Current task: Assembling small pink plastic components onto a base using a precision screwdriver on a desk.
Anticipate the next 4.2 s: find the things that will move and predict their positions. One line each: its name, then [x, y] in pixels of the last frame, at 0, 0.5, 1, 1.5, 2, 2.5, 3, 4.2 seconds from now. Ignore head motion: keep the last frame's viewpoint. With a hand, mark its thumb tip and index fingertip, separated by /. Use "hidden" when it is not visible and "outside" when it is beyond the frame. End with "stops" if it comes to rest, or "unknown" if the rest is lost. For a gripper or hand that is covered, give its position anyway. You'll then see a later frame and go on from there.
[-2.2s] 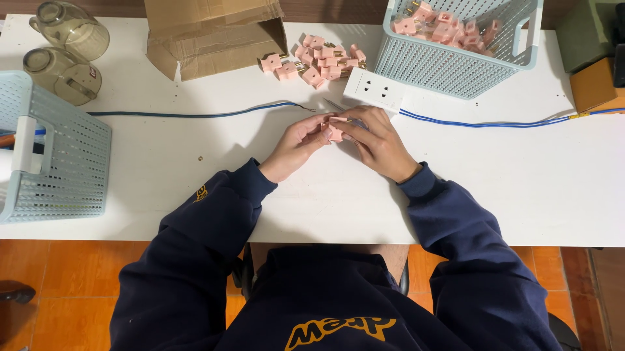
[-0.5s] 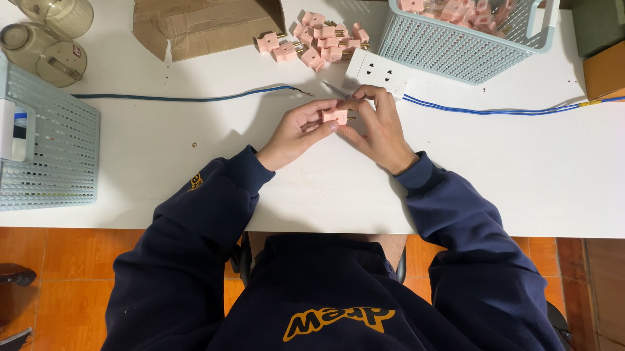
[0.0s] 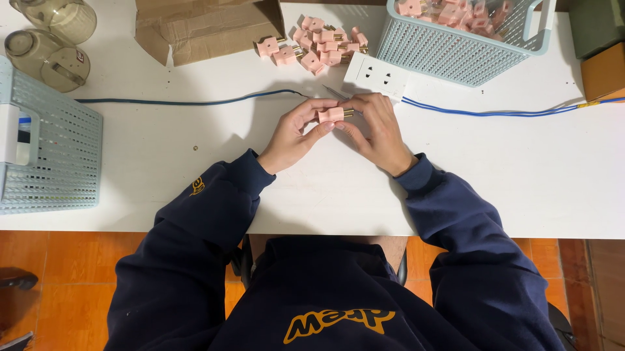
pink plastic plug: [332, 115] [297, 79] [293, 79] [299, 82] [302, 88] [307, 89] [329, 105] [323, 104]
left hand: [334, 124]/[337, 100] [298, 86]/[297, 66] [293, 82]/[291, 62] [299, 86]/[296, 66] [302, 93]/[299, 71] [303, 98]/[301, 75] [329, 111]/[331, 89] [322, 112]/[325, 92]
right hand: [337, 125]/[342, 105] [329, 110]/[321, 102] [324, 119]/[310, 116] [319, 125]/[318, 122] [319, 124]/[324, 122] [328, 119]/[333, 117] [337, 112]/[339, 106] [329, 112]/[332, 107]

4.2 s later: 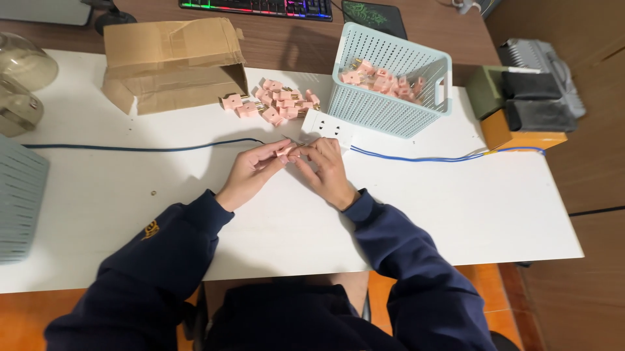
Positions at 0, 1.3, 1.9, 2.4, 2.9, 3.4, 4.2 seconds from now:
pink plastic plug: [285, 152] [276, 136] [254, 115] [280, 136] [285, 143] [282, 142] [282, 139]
left hand: [284, 159]/[287, 141] [270, 142]/[271, 134] [249, 123]/[251, 109] [275, 142]/[279, 136] [281, 148]/[285, 143] stops
right hand: [291, 159]/[293, 154] [303, 144]/[292, 136] [271, 158]/[275, 157] [288, 147]/[284, 143] stops

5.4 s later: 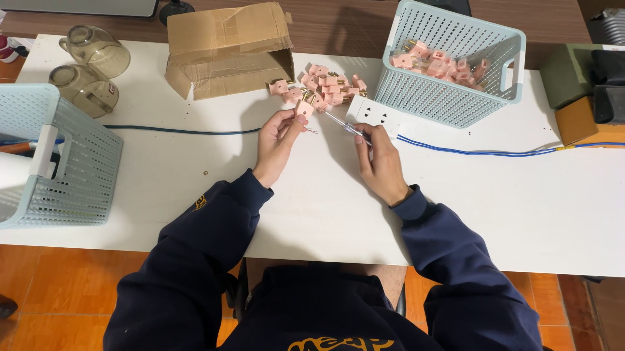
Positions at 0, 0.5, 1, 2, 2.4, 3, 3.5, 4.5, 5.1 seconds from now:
pink plastic plug: [305, 109] [305, 110] [304, 109] [312, 113] [311, 113] [313, 118] [312, 114] [319, 119] [322, 121]
clear-handled screwdriver: [349, 128] [344, 133] [343, 134] [340, 137] [338, 139] [338, 140] [339, 138] stops
left hand: [302, 118]/[302, 114] [302, 119]/[302, 114] [302, 118]/[302, 114] [310, 124]/[308, 118] [310, 125]/[306, 119] [308, 122]/[309, 117] [307, 124]/[305, 110] [313, 132]/[312, 123] [316, 135]/[314, 129]
right hand: [360, 136]/[357, 128] [349, 141]/[351, 133] [347, 143]/[349, 133] [346, 148]/[345, 138] [344, 149]/[343, 140] [342, 150]/[344, 142] [345, 147]/[349, 141] [343, 139]/[341, 137] [343, 143]/[344, 137]

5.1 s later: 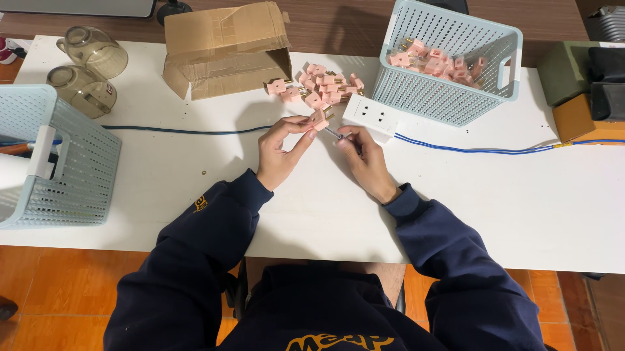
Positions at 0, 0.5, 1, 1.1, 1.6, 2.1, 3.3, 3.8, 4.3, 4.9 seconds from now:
pink plastic plug: [319, 120] [319, 120] [320, 121] [320, 121] [318, 119] [317, 119] [315, 125] [305, 119] [272, 82] [208, 68]
clear-handled screwdriver: [341, 137] [343, 139] [344, 138] [343, 137] [340, 136] [340, 137] [334, 147] stops
left hand: [313, 133]/[311, 128] [313, 133]/[312, 128] [314, 134]/[312, 129] [314, 134]/[312, 129] [312, 133]/[310, 127] [312, 133]/[311, 127] [303, 130]/[306, 128] [294, 119]/[298, 113] [246, 94]/[239, 76] [246, 109]/[235, 92]
right hand: [340, 141]/[342, 136] [339, 143]/[342, 137] [339, 142]/[343, 137] [340, 140]/[340, 137] [344, 139]/[339, 138] [345, 138]/[340, 140] [337, 146]/[332, 158] [330, 144]/[333, 127] [274, 88]/[276, 79] [213, 68]/[214, 67]

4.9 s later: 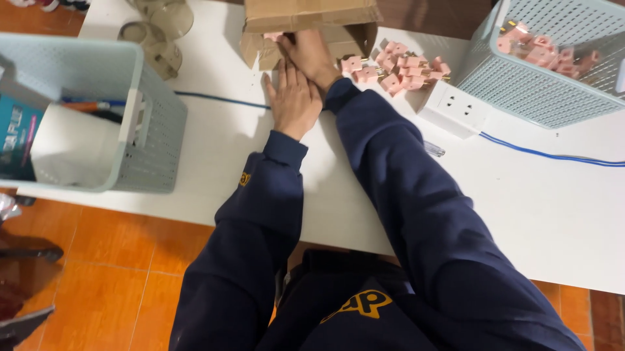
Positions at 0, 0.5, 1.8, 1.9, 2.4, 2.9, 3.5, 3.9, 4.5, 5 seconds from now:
left hand: [308, 86]/[298, 66] [309, 91]/[298, 71] [340, 247]/[342, 225] [350, 237]/[348, 223] unknown
right hand: [280, 36]/[281, 36] [278, 35]/[282, 36] [414, 152]/[405, 146] [413, 154]/[402, 149] [405, 159]/[396, 152] [400, 157]/[390, 149] [397, 149]/[388, 143] stops

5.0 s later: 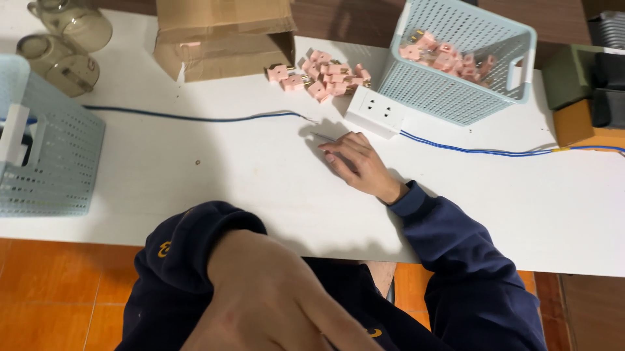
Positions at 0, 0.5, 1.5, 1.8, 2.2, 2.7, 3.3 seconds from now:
clear-handled screwdriver: [332, 140] [332, 140] [341, 140] [339, 139] [345, 133] [385, 112] [386, 126]
pink plastic plug: [278, 73] [278, 73] [278, 73] [280, 72] [270, 78] [296, 80] [332, 125]
left hand: [263, 281]/[281, 252] [257, 288]/[303, 246] [298, 101]/[289, 75] [292, 92]/[281, 72] [271, 89]/[268, 75] [298, 92]/[291, 67] [325, 132]/[335, 114]
right hand: [328, 155]/[321, 150] [329, 157]/[322, 151] [347, 143]/[355, 136] [347, 144]/[355, 137] [349, 140]/[355, 136] [384, 111]/[388, 105] [398, 130]/[393, 120]

